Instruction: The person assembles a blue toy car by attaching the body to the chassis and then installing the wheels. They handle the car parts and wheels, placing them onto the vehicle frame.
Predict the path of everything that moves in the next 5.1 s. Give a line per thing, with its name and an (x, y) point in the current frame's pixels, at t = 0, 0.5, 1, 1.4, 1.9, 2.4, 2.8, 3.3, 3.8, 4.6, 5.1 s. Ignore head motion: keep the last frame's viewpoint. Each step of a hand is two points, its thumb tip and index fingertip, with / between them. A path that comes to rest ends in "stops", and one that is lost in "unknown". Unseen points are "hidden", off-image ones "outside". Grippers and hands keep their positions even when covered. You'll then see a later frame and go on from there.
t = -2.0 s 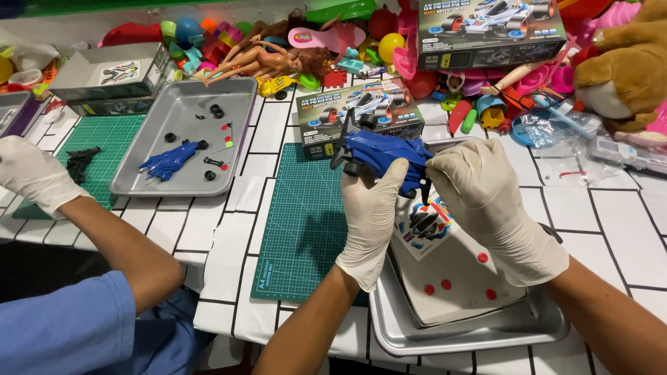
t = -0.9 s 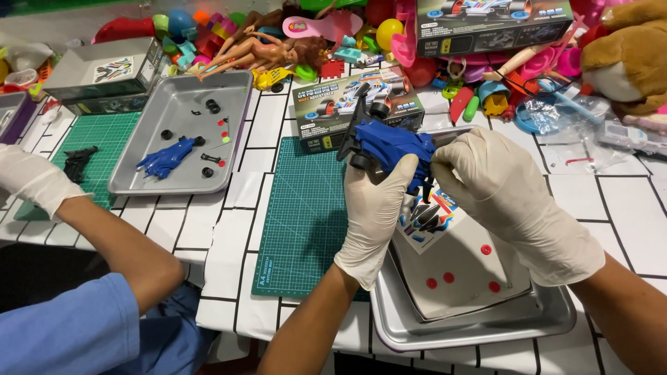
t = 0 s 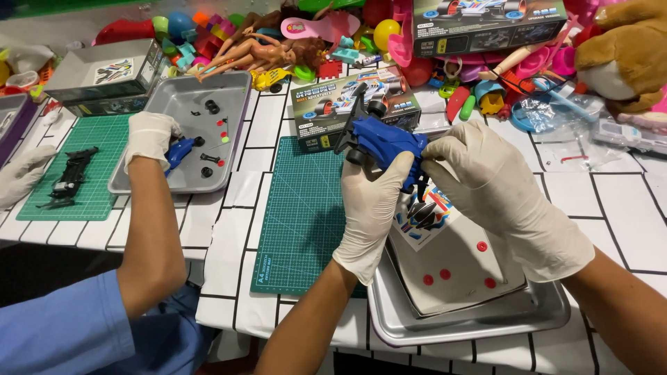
left hand: (416, 151)/(387, 133) (404, 151)/(391, 135) (407, 152)/(391, 131) (404, 151)/(388, 132) (407, 151)/(391, 139) (405, 151)/(389, 139) (403, 152)/(392, 142) (406, 152)/(396, 146) (405, 153)/(394, 138) (396, 151)/(376, 129) (401, 150)/(388, 139)
right hand: (429, 156)/(432, 152) (435, 156)/(435, 153) (434, 154)/(436, 154) (433, 153)/(437, 154) (434, 153)/(436, 156) (434, 152)/(436, 156) (437, 149)/(437, 153) (436, 145)/(437, 150) (436, 151)/(434, 151) (435, 150)/(441, 150) (442, 146)/(443, 154)

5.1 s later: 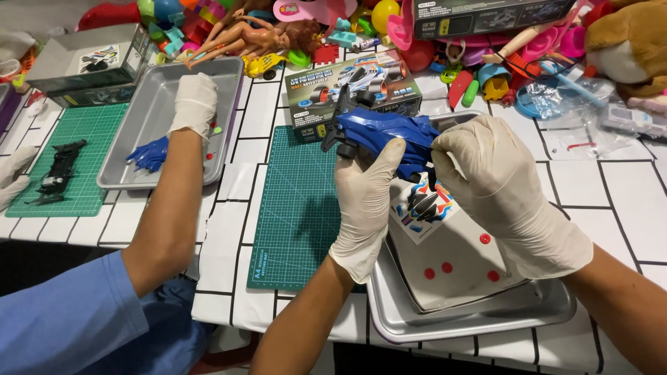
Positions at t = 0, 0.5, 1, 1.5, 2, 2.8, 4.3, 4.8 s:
blue toy car: (381, 134) (380, 131) (386, 135) (409, 136) (419, 134) (399, 124) (386, 135) (391, 134)
small red roller wheel: (485, 239) (485, 239) (485, 239) (485, 239) (485, 239) (485, 239) (483, 237) (472, 197)
left hand: (399, 140)/(386, 128) (394, 138)/(383, 125) (406, 143)/(394, 142) (422, 150)/(409, 129) (428, 151)/(414, 125) (414, 138)/(386, 114) (403, 146)/(394, 120) (406, 147)/(406, 130)
right hand: (443, 136)/(444, 144) (435, 145)/(435, 139) (439, 142)/(441, 143) (468, 139)/(469, 132) (458, 151)/(438, 134) (423, 175)/(432, 117) (490, 241)/(492, 234) (480, 207)/(481, 203)

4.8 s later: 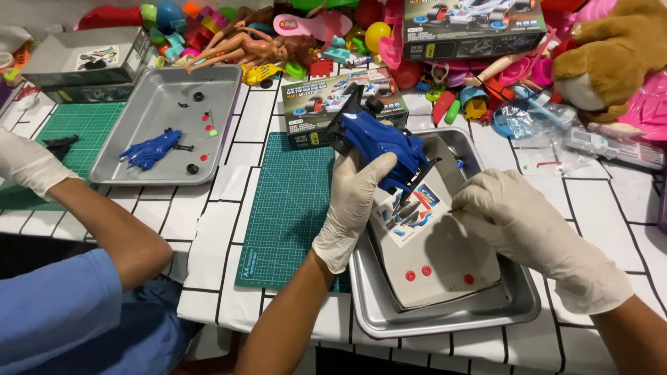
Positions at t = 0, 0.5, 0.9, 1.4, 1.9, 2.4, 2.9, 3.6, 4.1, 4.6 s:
blue toy car: (378, 144) (374, 145) (375, 149) (379, 149) (374, 149) (382, 165) (378, 164) (347, 154) (359, 156) (358, 153)
small red roller wheel: (450, 206) (439, 159) (436, 160) (439, 163) (441, 161) (456, 153) (452, 160) (412, 135) (424, 150) (421, 143)
left hand: (391, 156)/(392, 141) (386, 157)/(389, 139) (389, 164)/(387, 148) (389, 163)/(386, 133) (382, 158)/(387, 145) (395, 171)/(405, 152) (401, 170)/(410, 146) (367, 190)/(377, 161) (396, 169)/(394, 160) (393, 163)/(383, 196)
right hand: (457, 215)/(457, 211) (445, 157)/(446, 160) (445, 160)/(445, 159) (447, 164)/(446, 149) (443, 169)/(438, 153) (455, 162)/(458, 146) (450, 177)/(452, 142) (456, 242)/(450, 235) (446, 279)/(446, 289) (445, 273)/(454, 279)

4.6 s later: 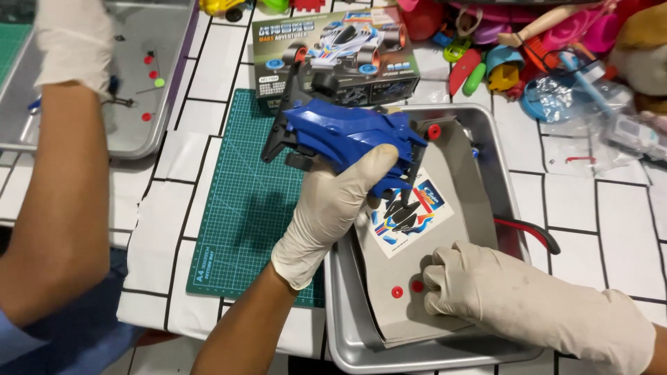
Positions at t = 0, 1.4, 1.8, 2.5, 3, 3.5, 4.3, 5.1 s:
blue toy car: (347, 139) (365, 136) (373, 164) (373, 169) (373, 166) (371, 167) (372, 156) (373, 163)
small red roller wheel: (434, 131) (437, 119) (449, 142) (446, 141) (444, 139) (442, 140) (435, 128) (436, 132)
left hand: (393, 157)/(375, 199) (396, 177)/(392, 121) (442, 177)/(428, 128) (444, 180)/(432, 140) (440, 184)/(425, 136) (439, 176)/(427, 136) (431, 177)/(414, 143) (435, 185)/(414, 145)
right hand: (437, 285)/(447, 296) (445, 130)/(452, 121) (450, 130)/(456, 111) (444, 128)/(451, 115) (445, 127)/(447, 123) (446, 124)/(446, 116) stops

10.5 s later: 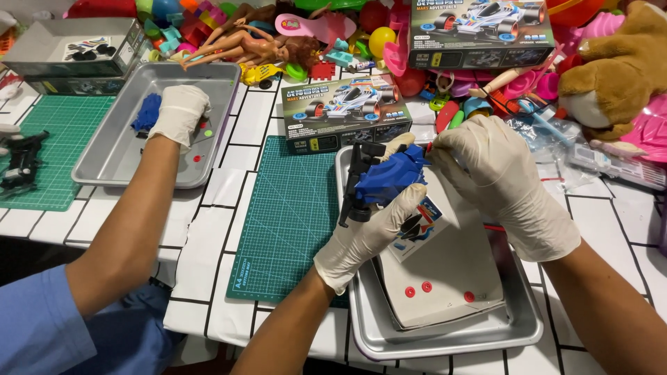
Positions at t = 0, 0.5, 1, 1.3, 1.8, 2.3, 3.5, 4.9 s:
blue toy car: (387, 177) (387, 178) (388, 179) (389, 180) (388, 180) (389, 181) (390, 180) (368, 163)
small red roller wheel: (428, 147) (429, 145) (429, 147) (430, 148) (429, 148) (430, 149) (431, 149) (413, 139)
left hand: (427, 190)/(416, 159) (427, 189)/(417, 156) (427, 187)/(419, 150) (426, 189)/(419, 152) (424, 189)/(419, 150) (424, 194)/(418, 158) (425, 189)/(422, 149) (400, 165)/(384, 125)
right hand: (434, 148)/(435, 140) (436, 146)/(433, 142) (436, 145)/(437, 143) (436, 145)/(437, 138) (436, 146)/(435, 140) (432, 147)/(445, 143) (428, 151)/(443, 143) (421, 291)/(410, 278)

